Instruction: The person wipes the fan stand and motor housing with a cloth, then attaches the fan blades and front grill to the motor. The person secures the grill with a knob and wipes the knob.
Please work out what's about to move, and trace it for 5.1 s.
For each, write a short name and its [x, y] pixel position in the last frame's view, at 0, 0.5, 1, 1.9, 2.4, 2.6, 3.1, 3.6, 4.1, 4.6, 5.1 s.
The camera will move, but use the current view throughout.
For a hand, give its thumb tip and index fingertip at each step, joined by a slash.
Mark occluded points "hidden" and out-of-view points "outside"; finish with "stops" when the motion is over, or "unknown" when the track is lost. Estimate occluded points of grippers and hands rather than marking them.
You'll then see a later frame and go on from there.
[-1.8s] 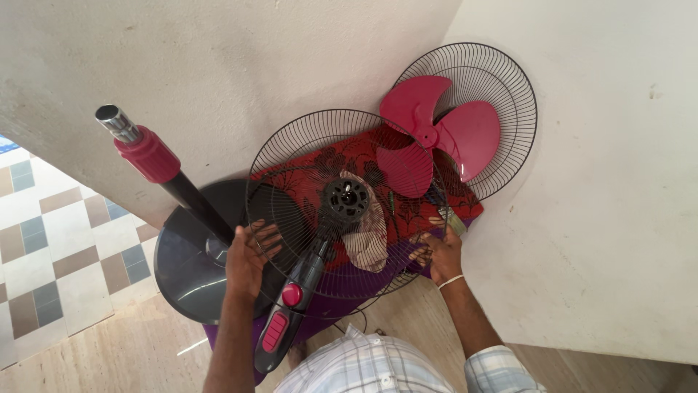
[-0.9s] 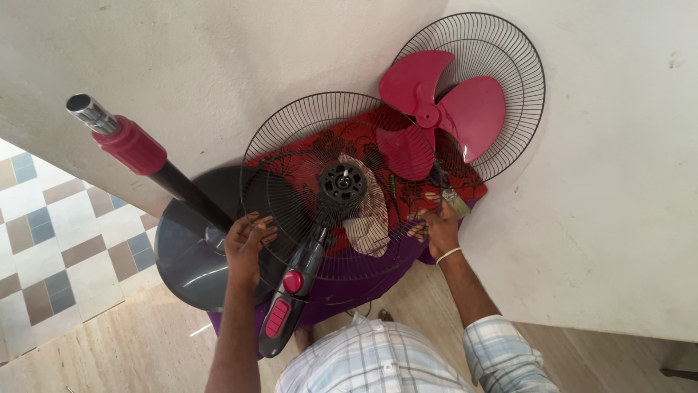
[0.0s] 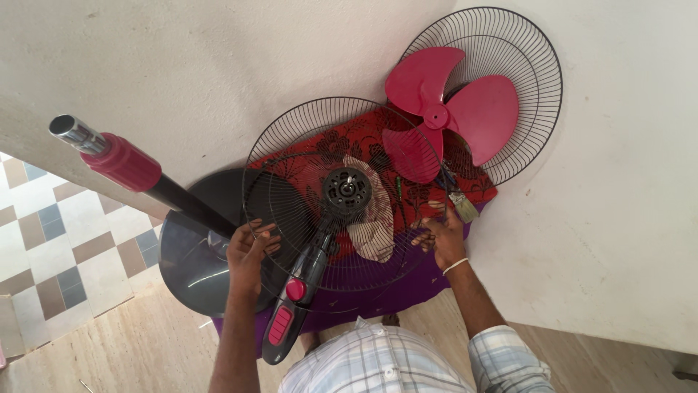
black ring-shaped locking knob: hidden hidden hidden hidden [398, 160] [415, 168] [471, 185] [480, 209] [447, 220] [436, 224] [363, 207]
left hand: [265, 232]/[261, 221] [272, 228]/[241, 211] [352, 226]/[340, 190] [378, 227]/[368, 204] [378, 225]/[373, 203] [377, 227]/[372, 206] [384, 229]/[381, 215] [442, 235]/[431, 196] [456, 248]/[444, 194] [450, 242]/[429, 193] [371, 218]/[365, 198]
right hand: [426, 218]/[430, 204] [436, 211]/[448, 198] [514, 197]/[512, 187] [409, 188]/[393, 173] [402, 175]/[398, 166] [418, 175]/[416, 170] [486, 188]/[475, 192] [508, 203]/[486, 215] [466, 225]/[452, 227] [444, 243]/[428, 226] [499, 186]/[499, 186]

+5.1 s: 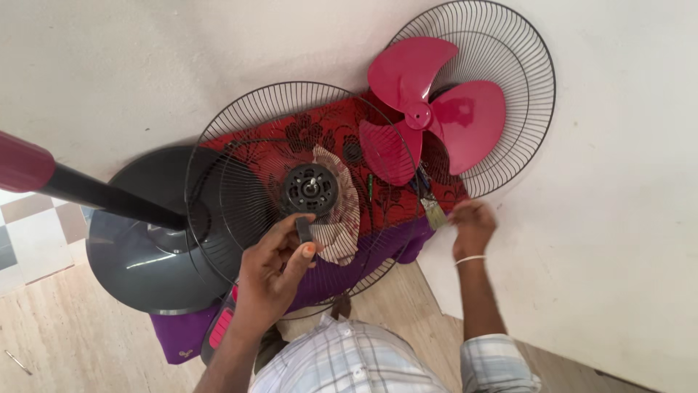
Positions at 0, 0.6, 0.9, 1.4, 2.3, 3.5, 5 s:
black ring-shaped locking knob: [304, 231] [284, 238] [281, 237] [320, 236] hidden [288, 291] [302, 281]
pink and cream patterned cloth: [338, 210] [335, 215] [363, 214] [485, 240] [349, 298] [344, 329] [287, 365]
left hand: [312, 247]/[309, 219] [286, 241]/[288, 227] [284, 241]/[286, 227] [331, 251]/[322, 222] [327, 266]/[329, 253] [266, 302]/[281, 258] [301, 300]/[297, 267]
right hand: [461, 205]/[461, 205] [342, 236]/[342, 219] [369, 227]/[373, 214] [395, 237]/[395, 221] [370, 286]/[365, 258] [404, 278]/[410, 269] [325, 287]/[336, 257]

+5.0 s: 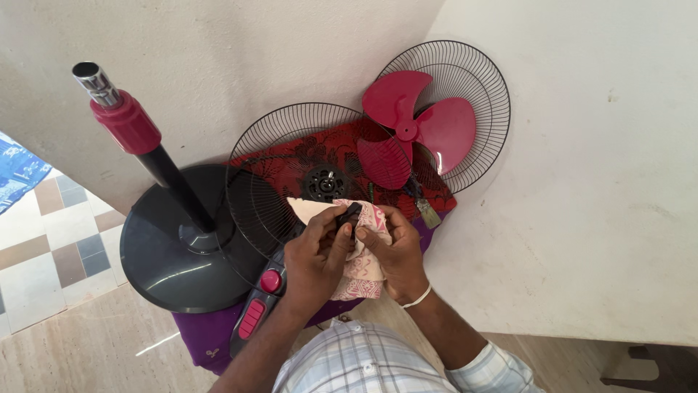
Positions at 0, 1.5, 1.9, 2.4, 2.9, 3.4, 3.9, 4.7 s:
black ring-shaped locking knob: [348, 219] [376, 263] [365, 247] [353, 231] [356, 230] [368, 233] [368, 228] [359, 227]
pink and cream patterned cloth: [356, 251] [422, 257] [411, 266] [415, 246] [369, 253] [383, 251] [382, 260] [376, 245]
left hand: [349, 232]/[342, 211] [372, 291]/[369, 234] [424, 389]/[430, 336] [374, 254]/[363, 210] [372, 251]/[363, 207] [383, 252]/[370, 217] [380, 249]/[369, 212] [368, 242]/[358, 206]
right hand: [363, 230]/[367, 211] [458, 231]/[449, 228] [463, 238]/[462, 232] [453, 232]/[460, 221] [380, 241]/[382, 222] [389, 227]/[394, 222] [396, 224]/[392, 218] [376, 229]/[377, 220]

